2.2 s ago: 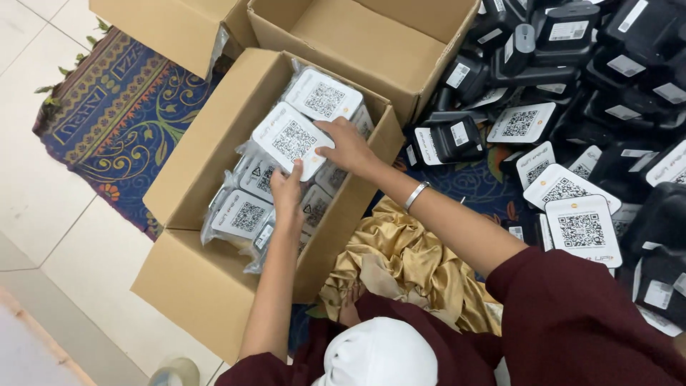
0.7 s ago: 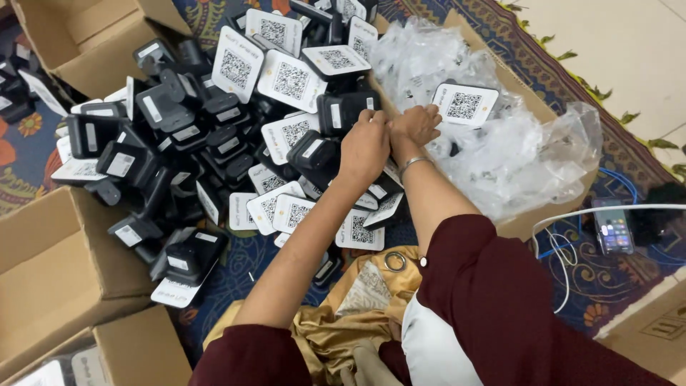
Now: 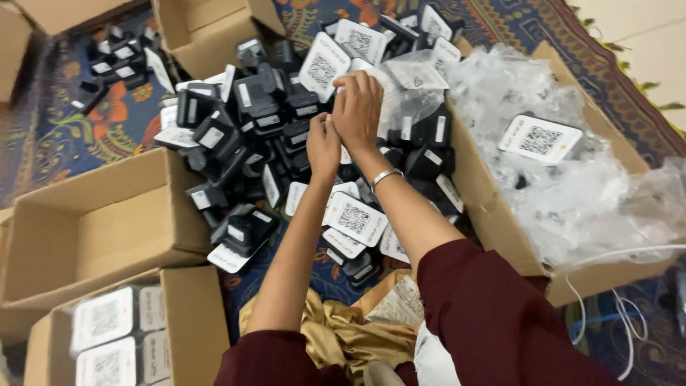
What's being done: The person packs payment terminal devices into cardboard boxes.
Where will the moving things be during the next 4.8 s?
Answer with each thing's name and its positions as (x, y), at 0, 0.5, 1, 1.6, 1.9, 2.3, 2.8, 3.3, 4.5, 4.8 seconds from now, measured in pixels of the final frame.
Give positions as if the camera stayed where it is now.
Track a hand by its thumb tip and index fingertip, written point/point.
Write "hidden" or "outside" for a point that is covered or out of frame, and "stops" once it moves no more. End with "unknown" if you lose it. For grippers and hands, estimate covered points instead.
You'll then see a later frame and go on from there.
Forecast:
clear plastic bag: (407, 88) (282, 147) (260, 141) (245, 156) (237, 160) (244, 163) (245, 159) (242, 137) (207, 156) (206, 142)
black QR payment terminal: (247, 228) (247, 228) (247, 228) (247, 228) (247, 228) (247, 228) (247, 228) (247, 228) (257, 222) (253, 216)
left hand: (331, 117)/(328, 115) (230, 113)/(272, 121) (227, 114)/(232, 121) (222, 111)/(238, 126) (225, 116)/(228, 118) (223, 111)/(226, 113) (230, 103)/(234, 103) (262, 101)/(225, 95) (148, 131)/(144, 131) (146, 125)/(151, 128)
right hand: (349, 87)/(344, 84) (252, 100)/(242, 88) (271, 66)/(272, 78) (243, 119)/(251, 107) (240, 127)/(244, 113) (223, 108)/(236, 103) (222, 127)/(232, 116) (253, 160)/(243, 132) (289, 207)/(276, 196) (288, 230)/(263, 196)

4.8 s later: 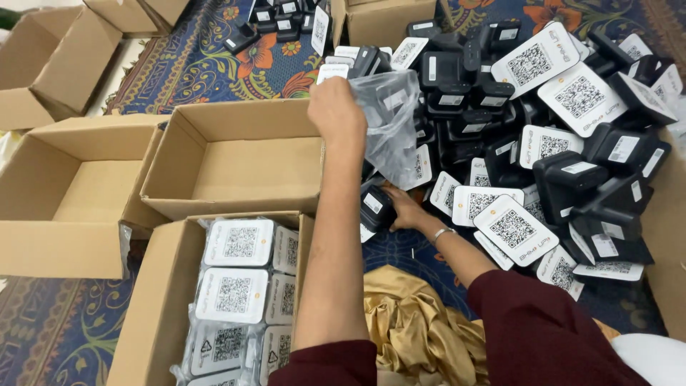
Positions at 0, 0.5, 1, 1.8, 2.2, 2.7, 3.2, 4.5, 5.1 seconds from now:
clear plastic bag: (388, 123) (382, 115) (341, 71) (475, 121) (440, 153) (425, 165) (404, 182) (417, 216) (416, 235)
black QR payment terminal: (374, 207) (384, 209) (426, 121) (569, 19) (499, 83) (459, 112) (403, 186) (417, 241) (413, 246)
left hand: (342, 91)/(344, 94) (337, 98)/(341, 97) (311, 103)/(309, 92) (420, 81)/(436, 55) (408, 99)/(425, 83) (410, 109)/(414, 95) (425, 138)/(421, 129) (372, 183)/(372, 162) (409, 211)/(406, 201)
right hand: (393, 230)/(379, 189) (403, 234)/(407, 221) (438, 114)/(441, 104) outside (527, 36)/(507, 63) (472, 74)/(483, 96) (417, 162)/(413, 161) (467, 198)/(475, 182) (427, 211)/(424, 204)

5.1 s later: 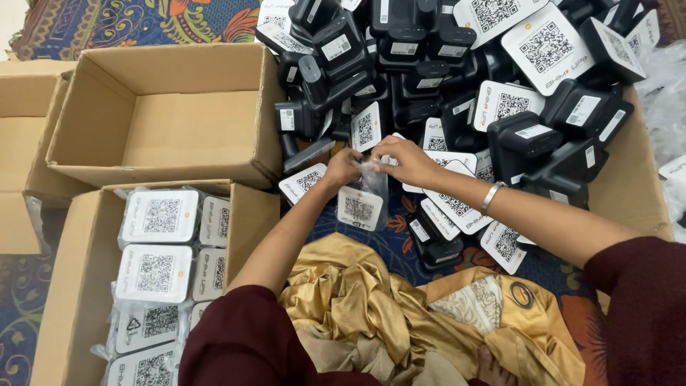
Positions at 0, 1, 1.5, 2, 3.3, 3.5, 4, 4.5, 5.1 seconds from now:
clear plastic bag: (363, 196) (357, 197) (241, 164) (90, 322) (161, 326) stops
black QR payment terminal: (360, 208) (357, 197) (241, 167) (96, 322) (161, 326) stops
clear plastic bag: hidden hidden hidden hidden hidden hidden hidden outside (450, 39)
left hand: (363, 168)/(360, 156) (352, 177)/(340, 173) (243, 197)/(235, 185) (148, 318)/(141, 315) (413, 83)/(409, 54) (526, 64)/(526, 44) (603, 117)/(608, 104) (531, 85)/(532, 76) (391, 38)/(390, 38)
right hand: (373, 171)/(371, 164) (383, 142)/(391, 148) (266, 202)/(260, 174) (168, 298)/(139, 266) (431, 38)/(434, 38) (576, 52)/(574, 58) (649, 130)/(663, 114) outside outside

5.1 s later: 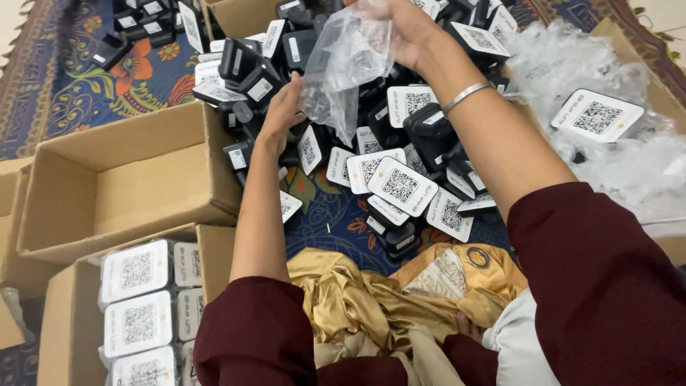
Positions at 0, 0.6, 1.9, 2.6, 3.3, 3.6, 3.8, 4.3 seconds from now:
clear plastic bag: (345, 66) (310, 76) (289, 85) (301, 142) (244, 122) (240, 121) (240, 126) (240, 131)
black QR payment terminal: (288, 206) (288, 206) (288, 206) (288, 206) (288, 206) (294, 197) (294, 196) (303, 182)
left hand: (299, 76)/(303, 77) (266, 67)/(266, 84) (235, 106)/(233, 119) (296, 76)/(280, 81) (208, 110)/(206, 103) (204, 115)/(193, 109) (207, 123)/(199, 114) (206, 128)/(199, 123)
right hand: (359, 11)/(345, 2) (364, 16)/(351, 37) (338, 30)/(332, 36) (295, 47)/(281, 65) (310, 129)/(311, 132) (300, 192)/(312, 199) (300, 186)/(319, 185) (310, 164)/(316, 155)

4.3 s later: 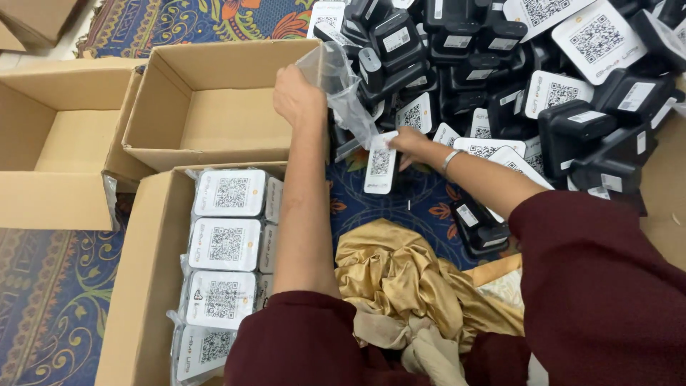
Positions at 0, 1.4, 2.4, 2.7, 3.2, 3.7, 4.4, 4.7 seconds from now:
clear plastic bag: (341, 94) (409, 120) (365, 177) (362, 187) (369, 191) (379, 177) (378, 181) (382, 194)
black QR payment terminal: (381, 163) (438, 44) (359, 181) (358, 200) (361, 205) (374, 202) (374, 193) (379, 198)
left hand: (306, 81)/(300, 75) (374, 54)/(389, 14) (378, 122)/(370, 99) (359, 144)/(360, 148) (362, 143)/(362, 139) (330, 142)/(327, 123) (368, 153)/(366, 151) (393, 192)/(386, 163)
right hand: (389, 145)/(396, 137) (482, 4)/(458, 38) (370, 143)/(369, 142) (380, 169)/(372, 169) (398, 194)/(395, 186) (422, 143)/(431, 130) (381, 156)/(382, 155) (387, 172)/(386, 172)

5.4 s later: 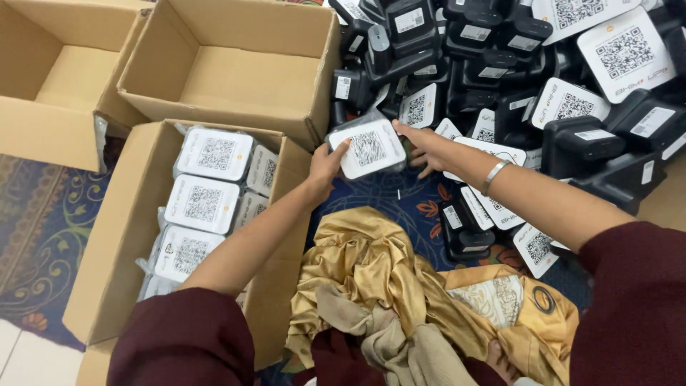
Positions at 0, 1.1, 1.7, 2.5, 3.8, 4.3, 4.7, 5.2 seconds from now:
clear plastic bag: (367, 145) (178, 279) stops
black QR payment terminal: (367, 148) (183, 278) (176, 278) stops
clear plastic bag: hidden hidden hidden hidden (437, 2) (401, 37) (402, 35) (381, 29)
left hand: (349, 142)/(344, 150) (164, 315)/(177, 314) (240, 198)/(206, 183) (593, 99)/(594, 87) (347, 3)/(351, 8) (343, 4)/(347, 6) outside/(345, 4) (312, 23)/(319, 30)
right hand: (394, 124)/(405, 133) (248, 271)/(188, 268) (322, 139)/(288, 116) (642, 142)/(670, 120) outside outside/(492, 0) (448, 12)/(443, 39) outside

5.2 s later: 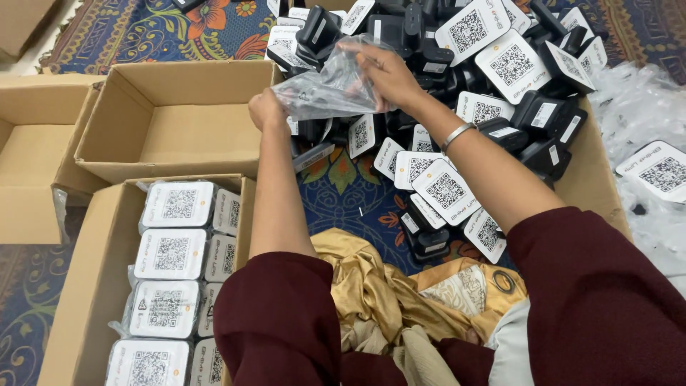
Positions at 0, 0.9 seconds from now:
clear plastic bag: (330, 88) (349, 62)
left hand: (268, 89)/(275, 94) (293, 60)/(299, 70)
right hand: (357, 58)/(341, 44) (397, 33)/(384, 38)

